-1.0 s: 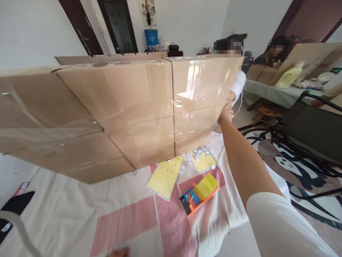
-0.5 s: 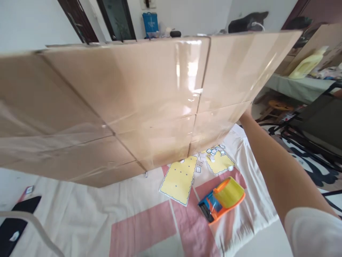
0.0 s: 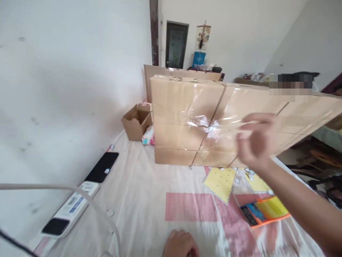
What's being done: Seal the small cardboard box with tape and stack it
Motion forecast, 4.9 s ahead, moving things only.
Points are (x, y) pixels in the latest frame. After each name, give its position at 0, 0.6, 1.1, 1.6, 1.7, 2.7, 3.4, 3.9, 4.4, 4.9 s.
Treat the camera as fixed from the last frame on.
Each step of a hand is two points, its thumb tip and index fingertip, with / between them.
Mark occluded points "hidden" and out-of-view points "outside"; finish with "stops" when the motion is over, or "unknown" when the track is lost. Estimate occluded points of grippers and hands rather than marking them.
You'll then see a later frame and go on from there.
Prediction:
small brown cardboard box: (137, 122) (137, 122) (135, 119) (111, 130) (99, 145) (148, 243) (147, 225) (179, 243) (170, 249) outside
white, pink and blue wipes pack: (149, 136) (150, 133) (150, 132) (146, 135) (146, 137) (214, 242) (208, 250) hidden outside outside
left hand: outside (118, 136)/(106, 135) (140, 132)/(119, 127) (120, 144)/(87, 139) (111, 161)/(66, 162) outside/(113, 236) (125, 243)/(118, 222) (141, 243)/(142, 222) (144, 241)/(141, 216) (152, 242)/(143, 218)
right hand: (240, 133)/(237, 128) (140, 143)/(150, 132) (143, 140)/(147, 135) (140, 143)/(140, 139) (140, 145)/(140, 143) (236, 248)/(225, 212) outside/(225, 218) outside (188, 228)/(178, 216) (211, 223)/(199, 207)

